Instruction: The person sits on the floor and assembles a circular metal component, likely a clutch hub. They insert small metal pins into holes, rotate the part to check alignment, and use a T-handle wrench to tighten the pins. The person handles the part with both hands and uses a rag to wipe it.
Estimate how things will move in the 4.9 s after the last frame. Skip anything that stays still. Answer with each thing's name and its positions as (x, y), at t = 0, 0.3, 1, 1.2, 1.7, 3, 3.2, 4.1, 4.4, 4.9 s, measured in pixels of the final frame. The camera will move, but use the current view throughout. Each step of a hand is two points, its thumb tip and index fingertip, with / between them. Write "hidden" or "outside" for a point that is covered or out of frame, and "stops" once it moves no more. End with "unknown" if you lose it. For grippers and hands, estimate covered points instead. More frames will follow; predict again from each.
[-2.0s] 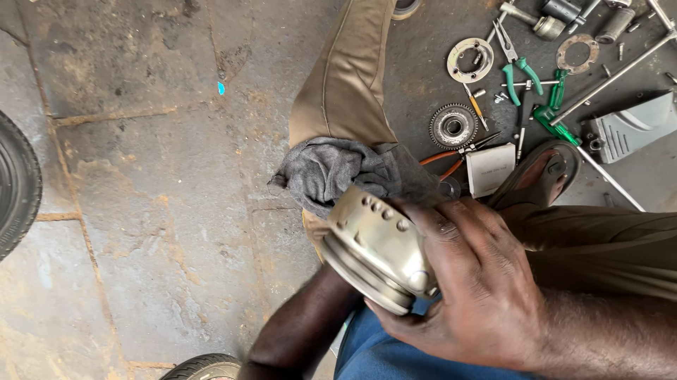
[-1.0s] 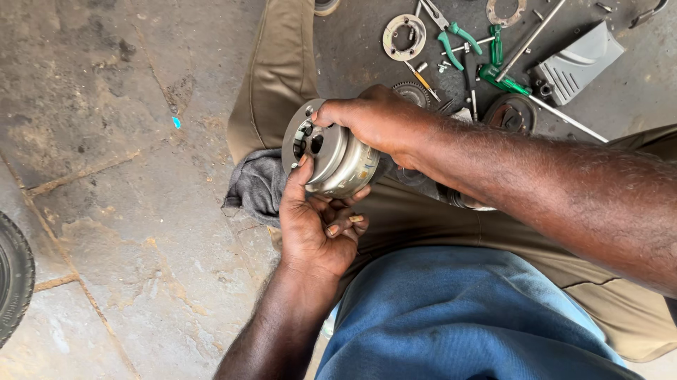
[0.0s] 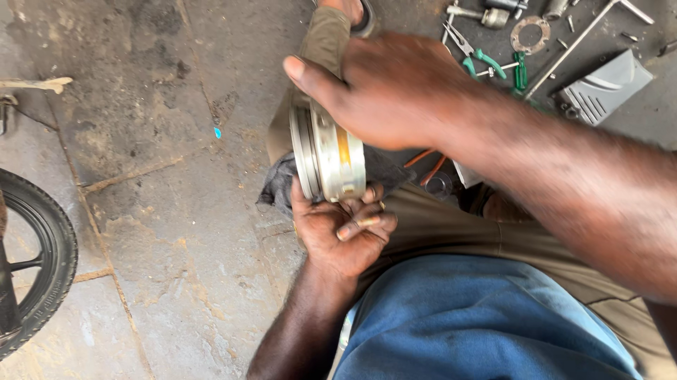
round metal clutch hub: (328, 150) (336, 176) (363, 242) (362, 253) (338, 201) (320, 206) (313, 209) (293, 224) (315, 210) (334, 203)
left hand: (293, 174)/(346, 169) (294, 199)/(357, 193) (324, 265)/(359, 217) (320, 271)/(361, 219) (325, 238)/(327, 197) (344, 223)/(296, 179) (332, 231)/(283, 187) (307, 262)/(262, 220) (345, 238)/(292, 193) (357, 210)/(310, 170)
right hand: (292, 71)/(371, 112) (340, 133)/(355, 130) (367, 283)/(396, 199) (374, 293)/(403, 212) (364, 201)/(366, 185) (343, 197)/(358, 207) (348, 218)/(344, 206) (313, 242)/(331, 224) (332, 201)/(342, 206) (353, 186)/(365, 192)

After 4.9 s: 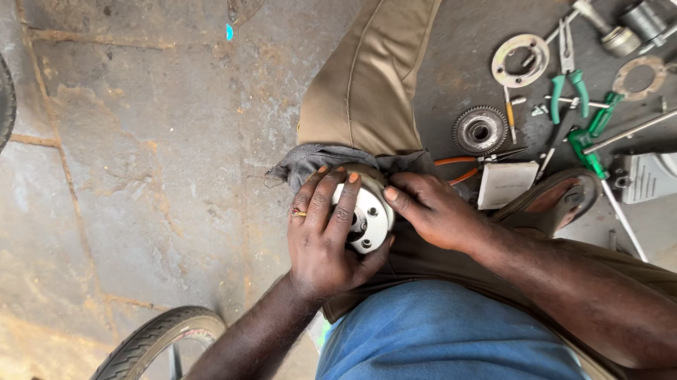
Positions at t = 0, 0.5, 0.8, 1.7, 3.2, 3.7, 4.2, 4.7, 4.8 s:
round metal clutch hub: (361, 209) (362, 206) (364, 206) (366, 208) (437, 252) (545, 333) (562, 319) (518, 302) (509, 299)
left hand: (387, 235)/(355, 175) (383, 235)/(361, 175) (387, 236)/(365, 175) (399, 258)/(351, 181) (401, 318)/(344, 255) outside outside outside outside
right hand: (386, 192)/(392, 198) (387, 190)/(393, 195) (390, 189)/(393, 195) (397, 185)/(404, 202) (492, 260)/(456, 172) (535, 297)/(512, 195) (528, 290)/(502, 190) (516, 299)/(500, 202) (510, 291)/(500, 195)

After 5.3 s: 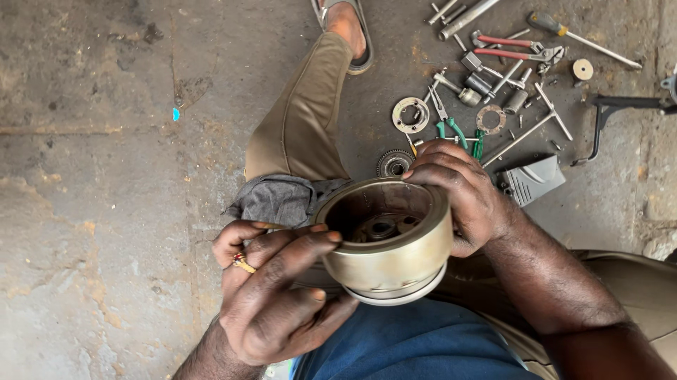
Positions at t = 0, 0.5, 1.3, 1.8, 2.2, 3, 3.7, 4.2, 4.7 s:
round metal clutch hub: (385, 241) (365, 239) (368, 260) (349, 218) (338, 210) (304, 218) (305, 220) (299, 226) (279, 276)
left hand: (359, 283)/(302, 308) (328, 263)/(313, 221) (353, 270)/(336, 218) (324, 246)/(331, 212) (288, 224)/(327, 212) (284, 236)/(279, 215) (334, 249)/(287, 189) (324, 254)/(277, 200) (243, 271)/(244, 262)
right hand: (416, 241)/(412, 176) (408, 270)/(407, 202) (386, 304)/(402, 243) (343, 205)/(408, 194) (314, 162)/(349, 155) (311, 192)/(324, 186) (335, 189)/(343, 218) (405, 173)/(402, 172) (436, 146)/(432, 140)

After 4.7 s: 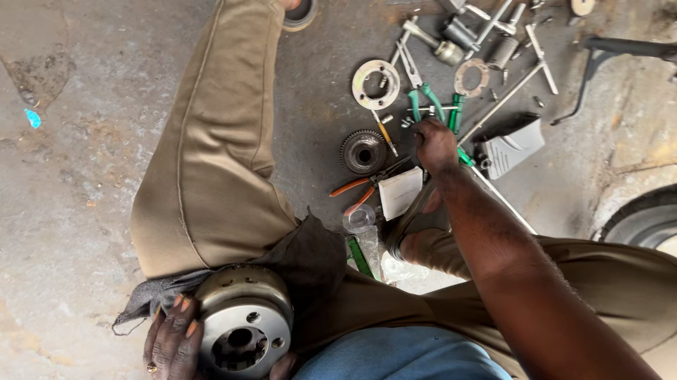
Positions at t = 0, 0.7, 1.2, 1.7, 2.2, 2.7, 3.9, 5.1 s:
round metal clutch hub: (243, 322) (249, 326) (251, 323) (251, 321) (246, 332) (262, 314) (265, 307) (265, 305)
left hand: (198, 333)/(197, 317) (267, 352)/(202, 324) (297, 346)/(205, 318) (293, 341)/(202, 316) (207, 350)/(201, 325) (308, 348)/(219, 317) (308, 324)/(228, 290) (311, 324)/(227, 286)
right hand: (409, 125)/(404, 117) (399, 129)/(391, 114) (398, 126)/(403, 116) (450, 100)/(454, 93) (400, 76)/(406, 65) (393, 81)/(400, 73) (301, 273)/(287, 265) (297, 277)/(278, 275)

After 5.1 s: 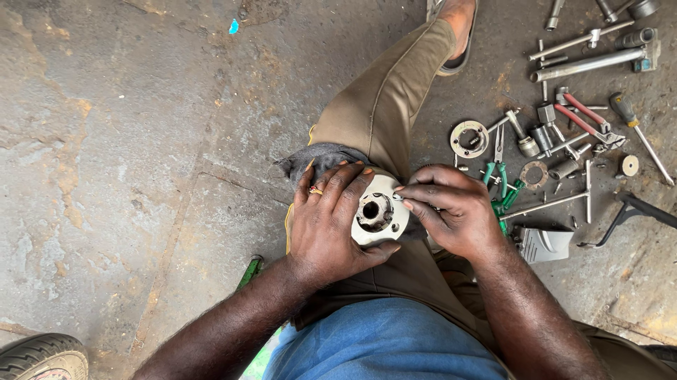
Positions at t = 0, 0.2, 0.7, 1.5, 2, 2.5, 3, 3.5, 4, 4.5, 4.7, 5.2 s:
round metal clutch hub: (376, 208) (375, 207) (373, 207) (369, 208) (368, 208) (367, 208) (375, 200) (384, 193) stops
small silver bolt: (398, 195) (396, 194) (394, 195) (392, 196) (390, 195) (388, 195) (397, 180) (408, 165) (413, 163) (414, 161) (414, 159) (411, 164)
left hand: (391, 248)/(370, 172) (392, 248)/(369, 172) (390, 245)/(368, 171) (387, 251)/(365, 174) (382, 253)/(357, 175) (381, 251)/(356, 172) (382, 242)/(358, 173) (385, 235)/(366, 166) (394, 240)/(375, 162) stops
right hand: (403, 204)/(398, 191) (400, 202)/(399, 190) (394, 200)/(398, 189) (389, 204)/(395, 190) (387, 203)/(395, 189) (387, 201)/(394, 193) (396, 185)/(399, 174) (408, 166)/(412, 160) (415, 163)/(426, 160) (415, 162)/(425, 163) (413, 158)/(424, 160) (413, 168)/(419, 164)

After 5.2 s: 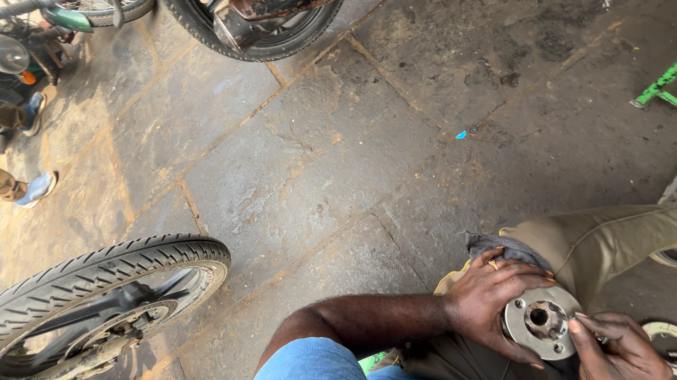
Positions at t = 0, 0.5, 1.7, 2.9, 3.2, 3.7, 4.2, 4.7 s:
round metal clutch hub: (543, 322) (542, 326) (526, 321) (527, 320) (527, 319) (527, 320) (528, 320) (534, 324)
small silver bolt: (574, 318) (574, 327) (560, 326) (559, 325) (559, 325) (562, 325) (562, 325) (568, 328)
small silver bolt: hidden (662, 365) (617, 349) (543, 356) (542, 353) (540, 354) (543, 350) (545, 361)
right hand: (576, 324)/(585, 324) (666, 353)/(670, 344) (616, 354)/(622, 336) (548, 366)/(557, 355) (541, 366)/(550, 353) (538, 361)/(549, 352) (540, 364)/(545, 351) (550, 378)/(558, 361)

